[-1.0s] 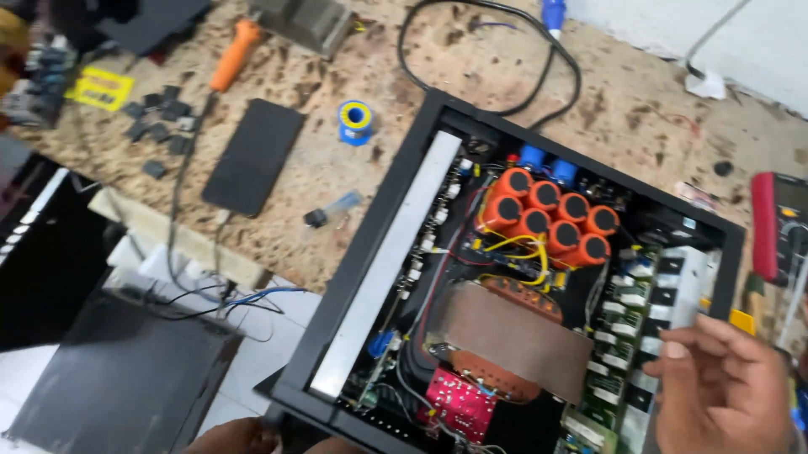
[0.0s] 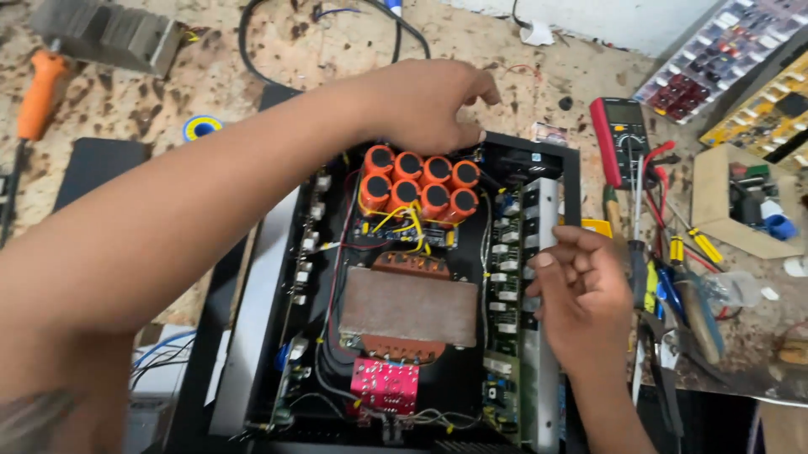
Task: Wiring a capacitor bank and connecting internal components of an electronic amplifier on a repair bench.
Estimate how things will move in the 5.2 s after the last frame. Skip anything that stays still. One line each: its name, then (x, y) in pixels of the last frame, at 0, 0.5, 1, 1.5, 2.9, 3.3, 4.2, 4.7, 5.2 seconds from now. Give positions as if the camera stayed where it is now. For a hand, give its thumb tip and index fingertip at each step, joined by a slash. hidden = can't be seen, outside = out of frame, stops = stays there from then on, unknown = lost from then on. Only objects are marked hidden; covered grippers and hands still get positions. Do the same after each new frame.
left hand: (479, 138)/(489, 103) (488, 123)/(469, 132) (491, 209)/(519, 177) (500, 198)/(508, 180) (486, 217)/(495, 187) (496, 193)/(501, 188) (507, 159)/(520, 160) (495, 144)/(507, 135) (494, 130)/(496, 125)
right hand: (545, 256)/(553, 235) (557, 257)/(569, 237) (565, 250)/(575, 231) (551, 248)/(557, 232) (552, 254)/(558, 236) (555, 255)/(561, 236) (568, 257)/(575, 238) (569, 257)/(577, 239) (541, 262)/(543, 243)

